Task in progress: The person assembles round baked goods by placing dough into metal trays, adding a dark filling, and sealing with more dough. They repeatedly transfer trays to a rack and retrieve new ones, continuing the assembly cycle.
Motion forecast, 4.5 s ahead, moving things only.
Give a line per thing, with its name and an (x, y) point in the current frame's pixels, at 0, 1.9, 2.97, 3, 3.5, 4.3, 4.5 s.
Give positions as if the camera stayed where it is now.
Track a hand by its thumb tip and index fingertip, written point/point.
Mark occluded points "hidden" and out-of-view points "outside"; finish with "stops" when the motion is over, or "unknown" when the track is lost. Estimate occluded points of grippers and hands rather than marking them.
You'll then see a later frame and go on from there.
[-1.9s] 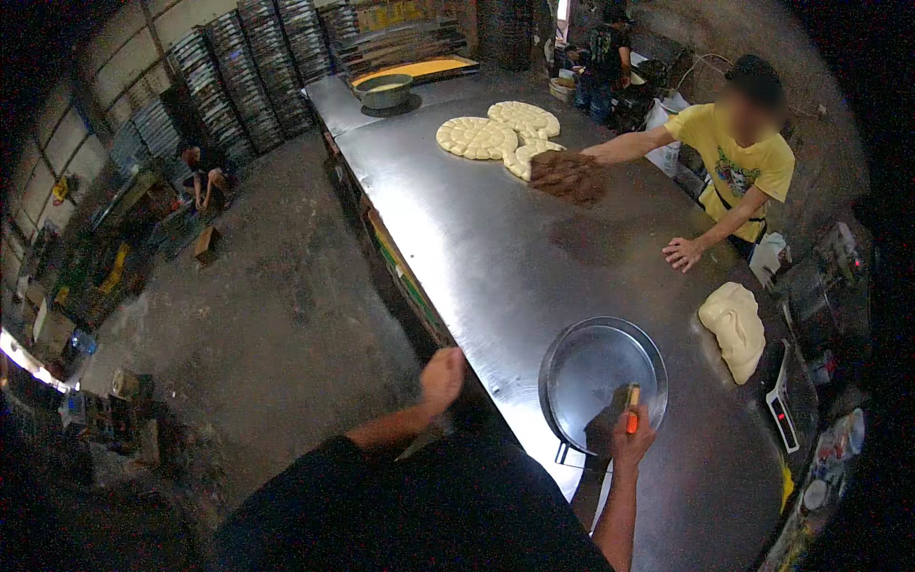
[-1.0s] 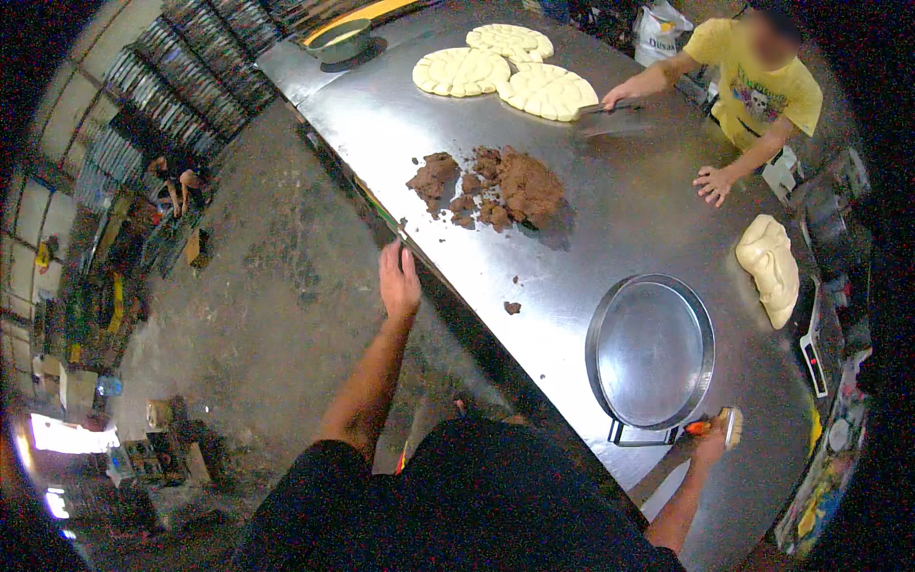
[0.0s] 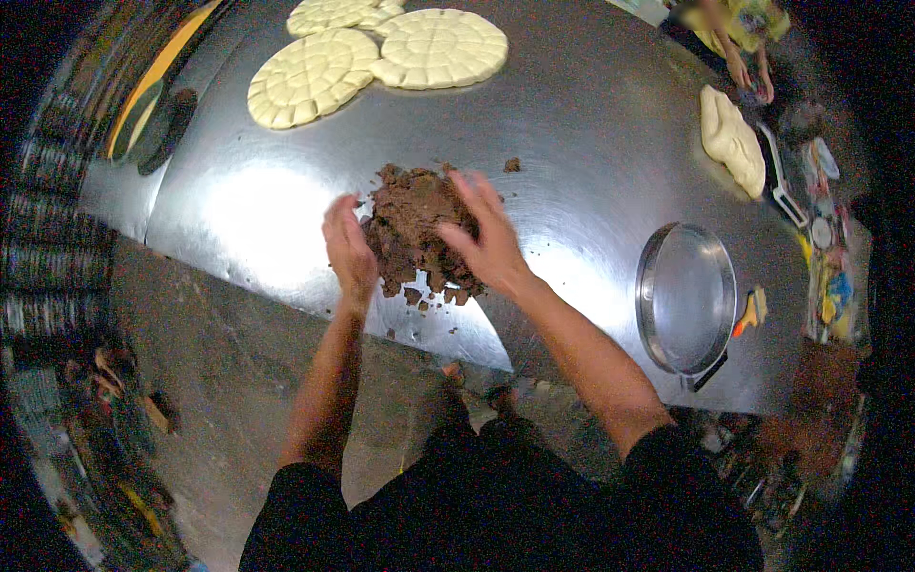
round metal pan with handle: (686, 299) (686, 299) (686, 299) (686, 299) (657, 178) (643, 243) (637, 242)
mound of dark brown filling: (419, 229) (416, 230) (428, 235) (426, 237) (400, 227) stops
large round slab of dough: hidden (633, 107) (633, 107) (633, 107) (655, 174) (653, 245) (654, 247)
left hand: (351, 209)/(356, 191) (398, 264)/(362, 262) (415, 205)/(397, 178) (418, 206)/(399, 179) (508, 267)/(454, 234) (588, 232)/(573, 198) (643, 286)/(635, 241)
right hand: (452, 233)/(469, 183) (458, 152)/(455, 135) (560, 196)/(566, 168) (586, 192)/(594, 163) (640, 200)/(645, 188) (666, 248)/(669, 225) (654, 247)/(661, 212)

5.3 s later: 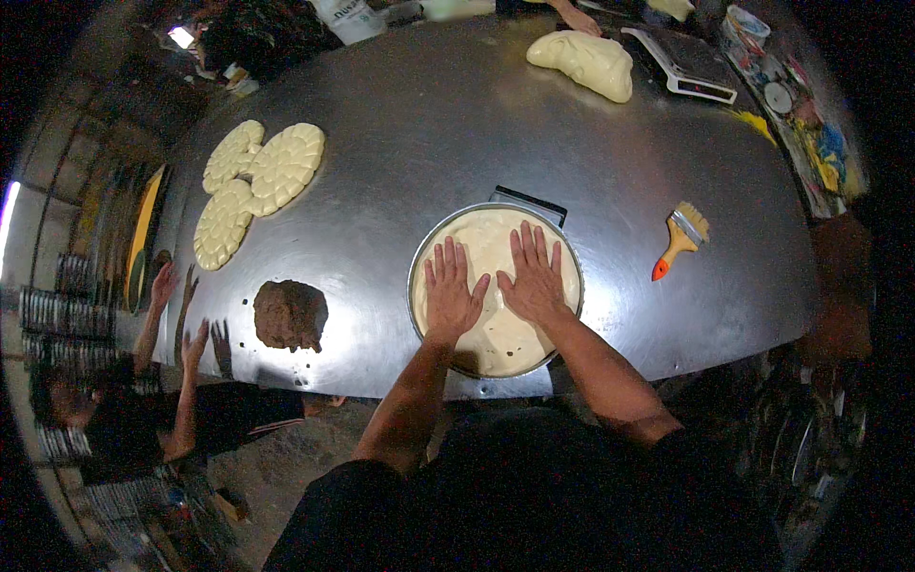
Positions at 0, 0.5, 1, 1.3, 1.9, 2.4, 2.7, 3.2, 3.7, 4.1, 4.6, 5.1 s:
round metal pan with handle: (495, 290) (493, 298) (449, 360) (503, 422) (691, 478) (745, 461) (772, 456) stops
large round slab of dough: (495, 290) (492, 307) (449, 372) (507, 442) (692, 482) (721, 459) hidden hidden hidden hidden hidden hidden
long metal press lever: hidden hidden hidden hidden hidden hidden hidden hidden (786, 526) (743, 474) (743, 502) (714, 468)
left hand: (482, 277)/(457, 246) (470, 306)/(451, 288) (371, 409)/(382, 403) (434, 420)/(435, 412) (654, 430)/(637, 426) (832, 436)/(856, 396) (832, 419)/(837, 398) (826, 386)/(826, 363) (831, 346)/(801, 317) (799, 260)/(815, 255) (823, 276)/(803, 251) (833, 294)/(817, 281)
right hand: (502, 274)/(519, 232) (535, 242)/(554, 207) (506, 379)/(568, 348) (557, 448)/(592, 440) (703, 513)/(689, 513) (700, 469)/(691, 460) (785, 503)/(788, 496) unknown

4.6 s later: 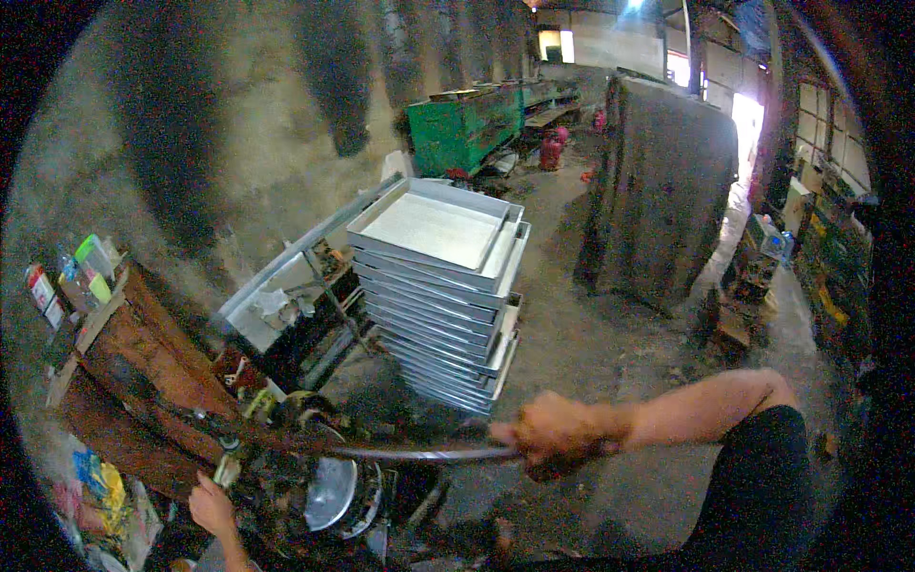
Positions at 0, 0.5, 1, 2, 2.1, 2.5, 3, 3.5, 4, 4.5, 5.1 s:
round metal pan with handle: (347, 489) (347, 489) (347, 489) (347, 489) (355, 519) (376, 525) (441, 562) outside outside hidden hidden
large round slab of dough: hidden hidden hidden hidden hidden (397, 514) (444, 559) outside outside outside hidden
long metal press lever: (386, 453) (392, 468) (193, 219) (107, 365) (71, 322) (69, 368) hidden hidden hidden hidden hidden
left hand: (203, 472)/(205, 492) (205, 472)/(212, 485) (226, 208)/(190, 194) (52, 268)/(32, 281) (72, 313)/(33, 317) (239, 562)/(234, 558) outside outside outside unknown
right hand: (524, 472)/(513, 447) (516, 498)/(533, 478) (202, 193)/(179, 111) (342, 435)/(339, 416) (389, 467)/(392, 470) (411, 474)/(405, 506) (420, 479)/(426, 487) outside outside outside outside

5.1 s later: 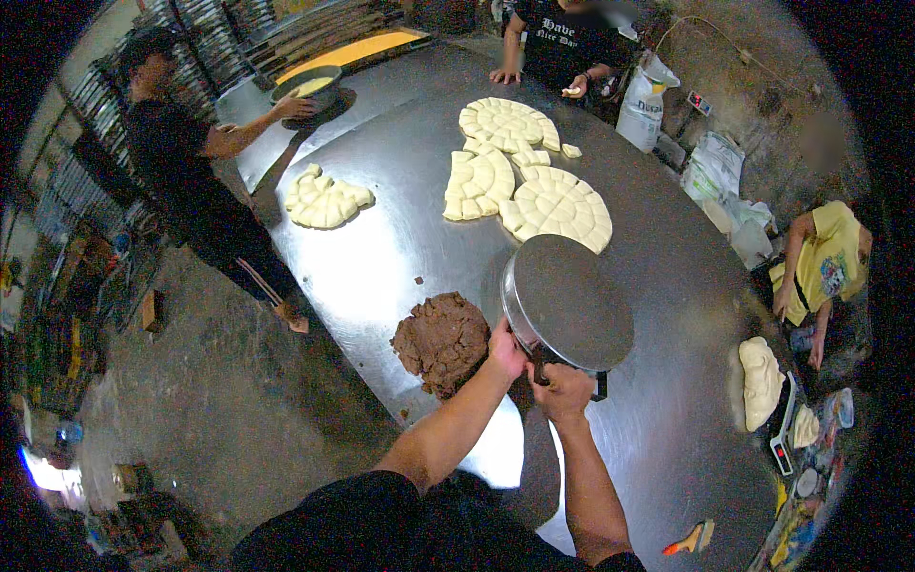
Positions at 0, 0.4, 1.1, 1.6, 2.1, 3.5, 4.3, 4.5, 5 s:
round metal pan with handle: (568, 305) (595, 290) (677, 469) (674, 503) stops
large round slab of dough: (567, 365) (551, 311) (590, 312) stops
small piece of dough: hidden hidden (508, 310) (509, 391) (539, 423) (500, 466) (430, 421) (461, 397) (607, 440)
left hand: (512, 313)/(530, 309) (539, 323)/(526, 324) (496, 312)/(495, 291) (504, 363)/(488, 343) (526, 403)/(533, 400) (491, 444)/(494, 432) (423, 411)/(431, 397) (453, 386)/(462, 376) (596, 438)/(612, 420)
right hand: (530, 368)/(550, 383) (596, 343)/(614, 366) (695, 527)/(679, 532) (664, 548)/(657, 567) (538, 445)/(551, 417) (527, 497)/(523, 490) (500, 312)/(501, 310) (525, 324)/(518, 312) (600, 450)/(617, 423)

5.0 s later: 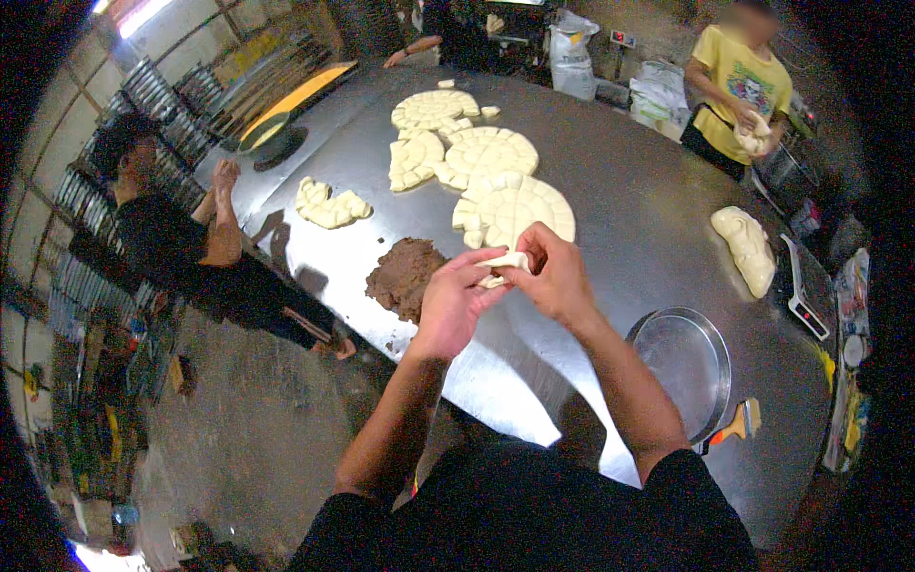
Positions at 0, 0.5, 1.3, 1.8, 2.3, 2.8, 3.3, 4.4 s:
small piece of dough: (505, 267) (572, 237) (583, 248) (627, 278) (594, 284) (517, 387) hidden (570, 401)
left hand: (484, 260)/(501, 251) (566, 244)/(577, 227) (602, 272)/(617, 275) (641, 293)/(651, 304) (610, 318)/(619, 301) (532, 387)/(520, 389) (423, 373)/(453, 392) (521, 265)/(510, 258)
right hand: (504, 278)/(513, 257) (580, 290)/(596, 283) (615, 317)/(629, 304) (637, 330)/(658, 325) (617, 352)/(617, 342) (580, 390)/(579, 375) (492, 353)/(501, 319) (557, 395)/(558, 372)

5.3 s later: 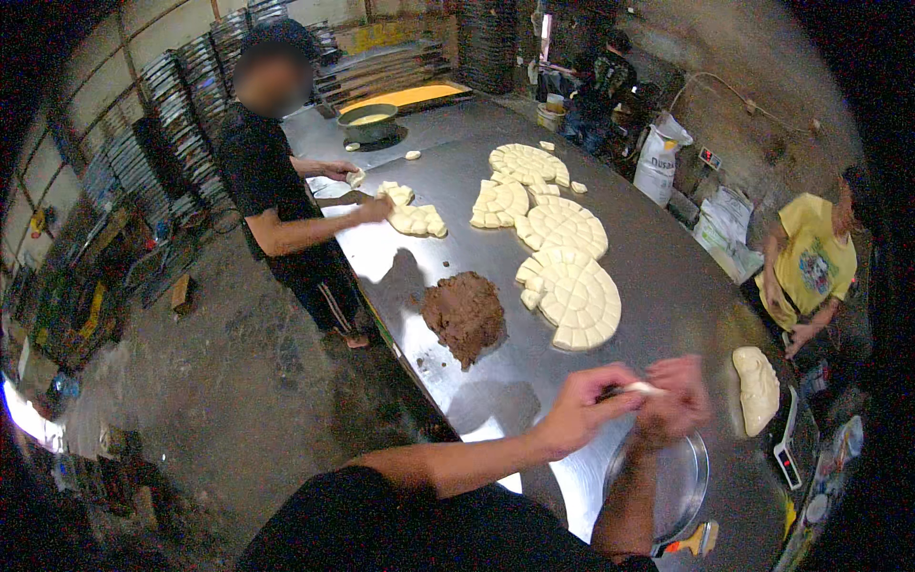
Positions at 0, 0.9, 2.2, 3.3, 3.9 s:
small piece of dough: (642, 389) (417, 407) (630, 355) (544, 438) hidden
left hand: (630, 395)/(632, 387) (406, 395)/(416, 397) (617, 347)/(626, 328) (543, 435)/(541, 436) (496, 384)/(494, 402)
right hand: (664, 376)/(654, 373) (490, 352)/(490, 339) (616, 373)/(630, 368) (586, 461)/(586, 452) (519, 420)/(539, 393)

